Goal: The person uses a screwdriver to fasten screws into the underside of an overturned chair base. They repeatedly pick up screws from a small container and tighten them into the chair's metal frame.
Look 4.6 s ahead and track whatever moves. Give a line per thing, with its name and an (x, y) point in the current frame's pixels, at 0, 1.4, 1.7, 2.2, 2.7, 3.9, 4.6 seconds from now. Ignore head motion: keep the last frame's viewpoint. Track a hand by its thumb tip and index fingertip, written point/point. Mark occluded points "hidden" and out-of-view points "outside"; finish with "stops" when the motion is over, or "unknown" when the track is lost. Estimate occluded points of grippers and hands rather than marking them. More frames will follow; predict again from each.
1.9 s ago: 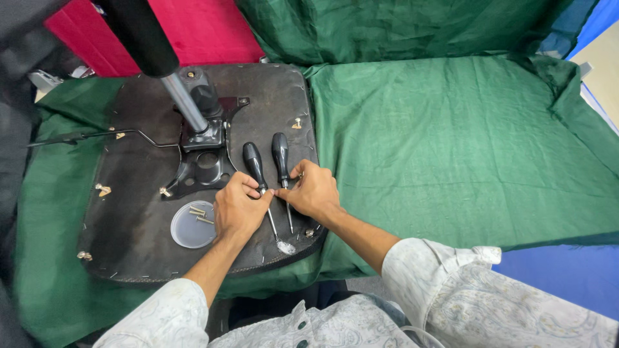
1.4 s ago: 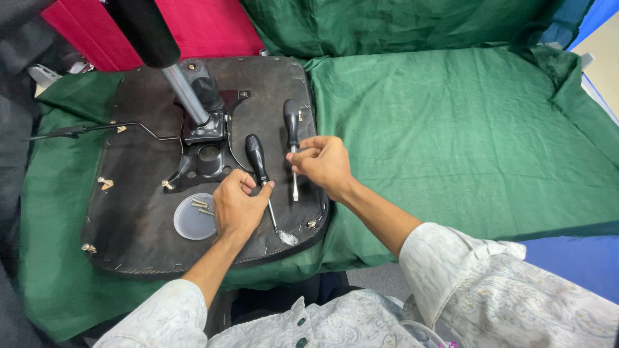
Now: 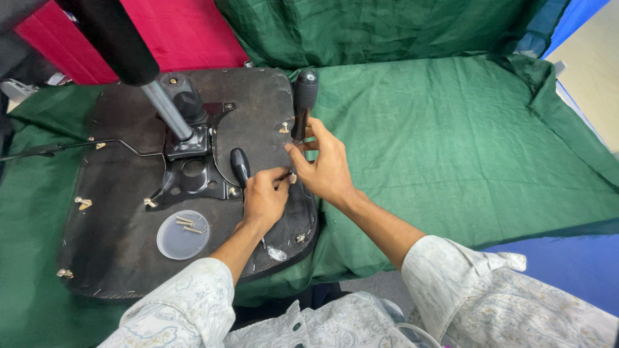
black-handled flathead screwdriver: (302, 118) (299, 119) (276, 151) (266, 190) (252, 169) stops
black-handled screwdriver: (244, 178) (244, 178) (242, 196) (237, 197) (240, 187) (292, 119) (287, 116)
left hand: (291, 176)/(290, 169) (290, 179)/(287, 164) (262, 182)/(246, 178) (254, 202)/(248, 215) (262, 183)/(259, 197) (291, 177)/(288, 171) (287, 178)/(289, 168)
right hand: (290, 147)/(297, 123) (287, 140)/(306, 130) (271, 176)/(282, 161) (264, 208)/(276, 193) (266, 176)/(260, 173) (286, 138)/(295, 126) (278, 145)/(288, 135)

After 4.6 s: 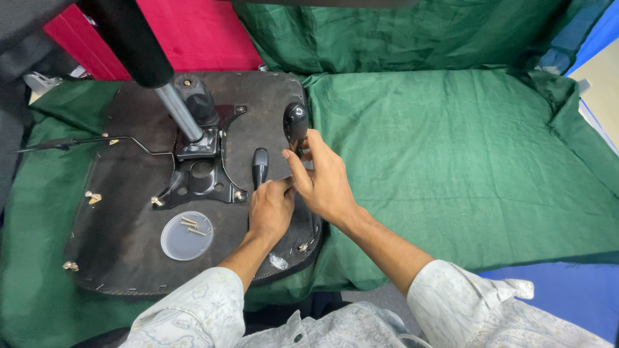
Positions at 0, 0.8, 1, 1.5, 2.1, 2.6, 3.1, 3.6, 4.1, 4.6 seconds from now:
black-handled screwdriver: (296, 133) (302, 139) (302, 133) (301, 129) (298, 132) (306, 129) (311, 129) (300, 139) (298, 128) (294, 135)
right hand: (287, 153)/(297, 144) (295, 155)/(307, 151) (293, 150)/(306, 144) (290, 146)/(295, 136) (282, 143)/(298, 139) (295, 141)/(294, 123) (296, 144)/(306, 144) (278, 152)/(306, 151) (292, 146)/(290, 137) (275, 151)/(299, 148)

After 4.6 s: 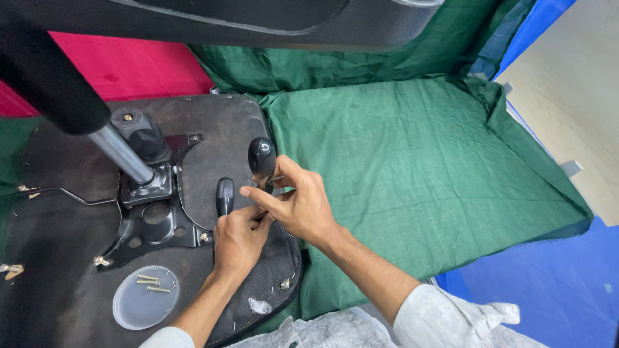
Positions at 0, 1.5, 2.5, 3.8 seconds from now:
black-handled screwdriver: (263, 169) (253, 176) (283, 169) (262, 165)
right hand: (244, 191)/(270, 182) (241, 188)/(264, 185) (255, 181)/(280, 180) (254, 187)/(258, 178)

